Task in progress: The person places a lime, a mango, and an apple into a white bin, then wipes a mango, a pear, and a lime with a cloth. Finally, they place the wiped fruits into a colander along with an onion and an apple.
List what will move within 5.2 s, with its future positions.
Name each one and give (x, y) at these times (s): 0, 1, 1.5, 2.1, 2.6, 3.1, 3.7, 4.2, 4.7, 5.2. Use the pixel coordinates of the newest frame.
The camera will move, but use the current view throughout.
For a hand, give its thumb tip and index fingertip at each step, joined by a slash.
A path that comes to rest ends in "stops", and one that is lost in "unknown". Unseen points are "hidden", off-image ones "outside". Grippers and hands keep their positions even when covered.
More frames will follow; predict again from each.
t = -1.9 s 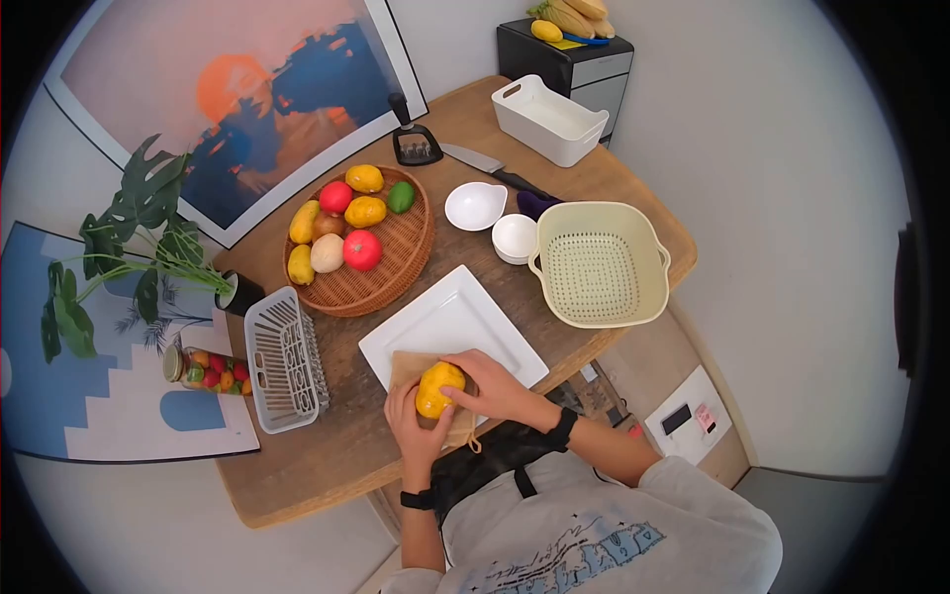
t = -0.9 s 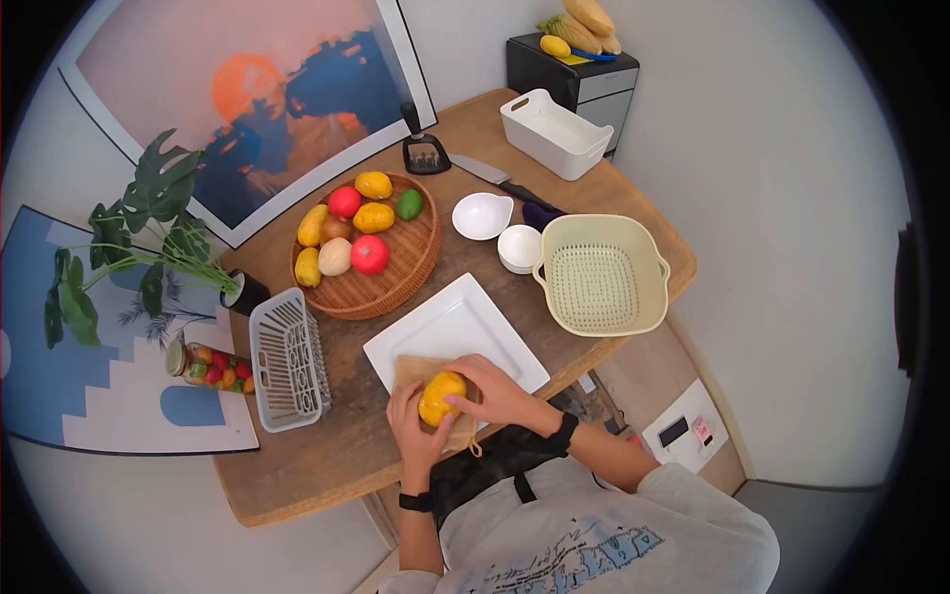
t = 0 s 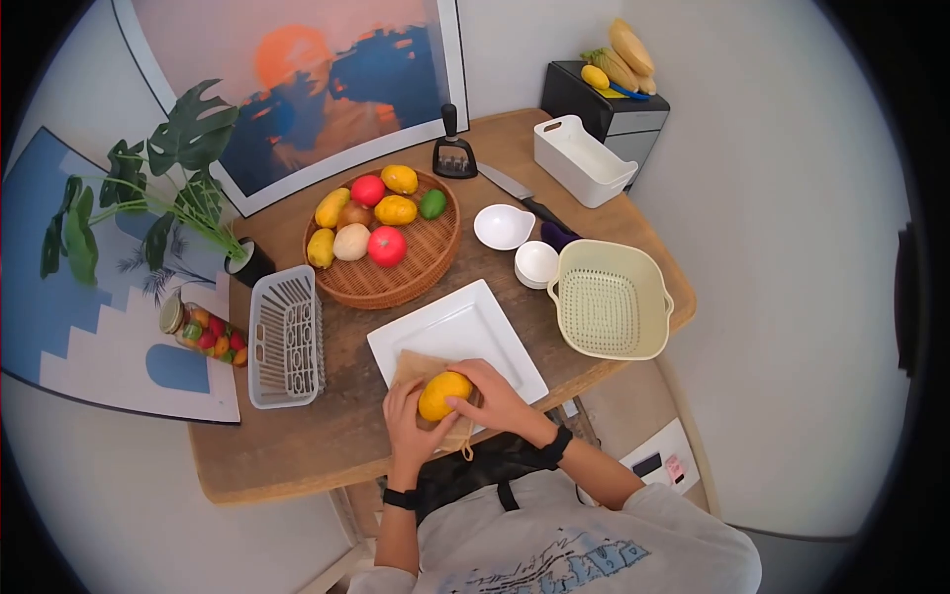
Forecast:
large yellow mango: (444, 395) (499, 361) (430, 235) stops
beige cloth: (419, 371) (446, 387) (452, 382) (440, 394) (430, 400) (425, 401) (430, 403) (479, 444) (665, 305) (630, 229)
left hand: (452, 412)/(425, 384) (452, 415)/(412, 382) (451, 414)/(422, 390) (437, 421)/(418, 397) (447, 433)/(428, 406) (422, 427)/(390, 403) (422, 425)/(410, 418) (475, 456)/(471, 440) (451, 416)/(433, 389) (399, 424)/(379, 407)
right hand: (449, 401)/(450, 367) (480, 384)/(491, 351) (414, 260)/(411, 219) (467, 407)/(462, 377) (471, 393)/(471, 371) (473, 389)/(476, 377) (467, 401)/(474, 367) (501, 430)/(486, 410) (720, 285)/(714, 284) (660, 207)/(672, 195)

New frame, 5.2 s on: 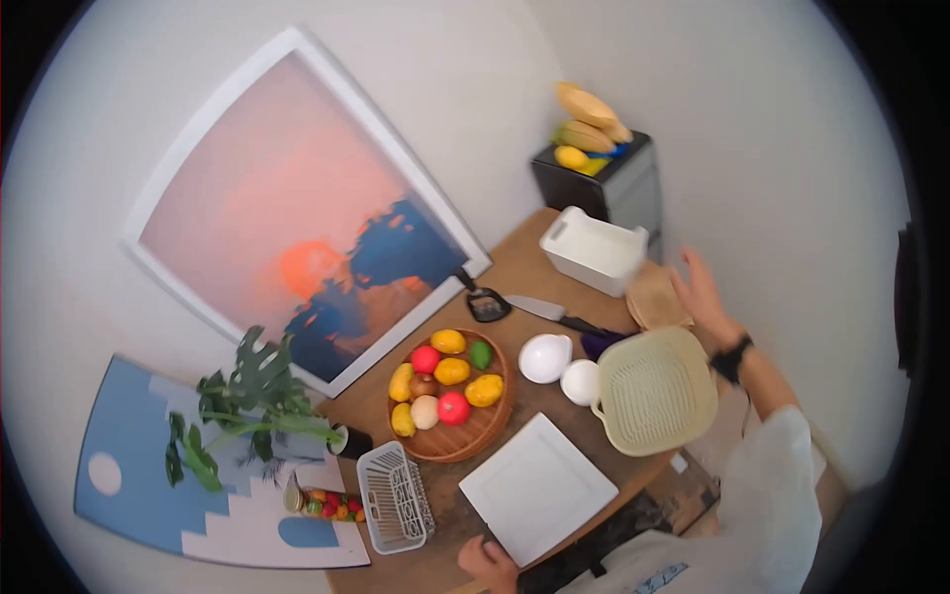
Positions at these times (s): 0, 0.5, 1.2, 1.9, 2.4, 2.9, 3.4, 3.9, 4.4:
left hand: (498, 545)/(480, 535) (480, 554)/(461, 539) (490, 569)/(474, 547) (491, 565)/(469, 544) (490, 563)/(469, 543) (487, 564)/(469, 544) outside outside outside
right hand: (674, 272)/(681, 251) (596, 496)/(585, 479) (619, 505)/(608, 477) (605, 501)/(591, 470) stops

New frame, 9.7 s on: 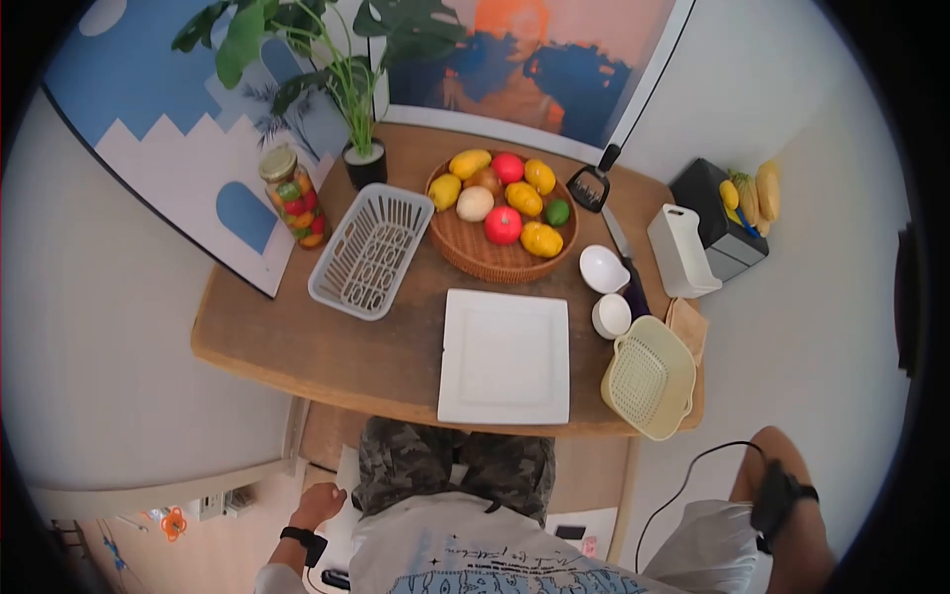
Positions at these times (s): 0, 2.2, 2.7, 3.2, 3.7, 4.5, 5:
large yellow mango: (542, 239) hidden (529, 369) stops
pale yellow colander: (649, 377) (649, 377) (651, 385) (563, 352) (524, 352) (510, 347) (510, 347)

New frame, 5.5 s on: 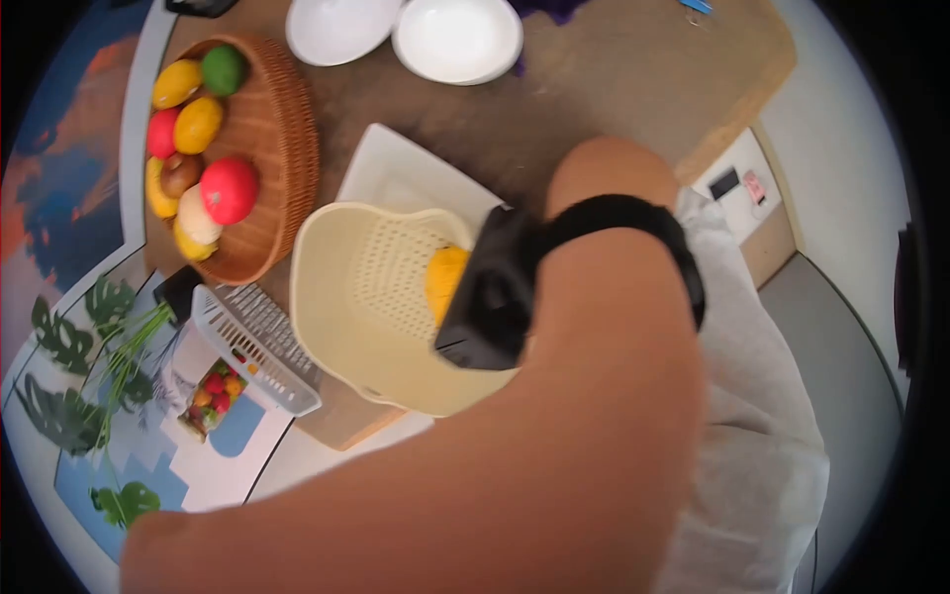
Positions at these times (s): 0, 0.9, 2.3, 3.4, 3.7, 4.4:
left hand: (401, 371)/(391, 372) (401, 378)/(392, 380) (420, 366)/(414, 374) (418, 368)/(415, 373) unknown
right hand: (282, 578)/(265, 576) (278, 558)/(256, 549) outside unknown

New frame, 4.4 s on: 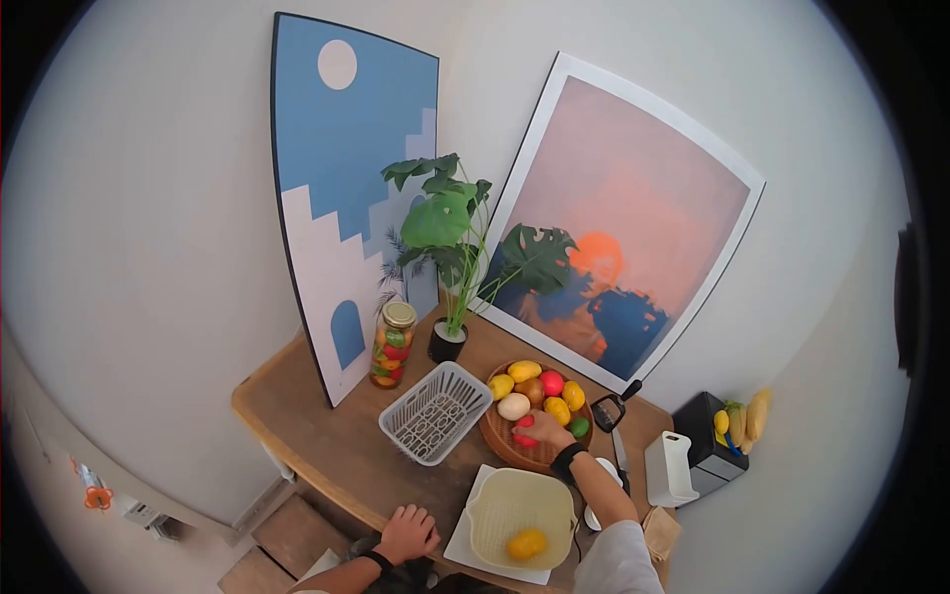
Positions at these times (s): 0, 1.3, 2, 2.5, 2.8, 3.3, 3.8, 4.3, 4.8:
red apple: (524, 431) (534, 513) stops
small yellow mango: (557, 410) (557, 410) (557, 410) (557, 410) (557, 410) (569, 425) (538, 510) (527, 509) (527, 509)
yellow pear: (500, 386) (500, 386) (499, 389) (513, 407) stops
left hand: (434, 531)/(426, 528) (514, 447)/(507, 444) (494, 401)/(510, 375) (525, 406)/(535, 385) (540, 417)/(564, 402) (563, 438)/(589, 424) (533, 528)/(562, 528) (574, 440)/(587, 427) (560, 434)/(575, 421)
right hand: (511, 430)/(523, 417) (567, 566)/(567, 569) (558, 568)/(558, 572) (558, 568)/(558, 572) (554, 568)/(554, 574) stops

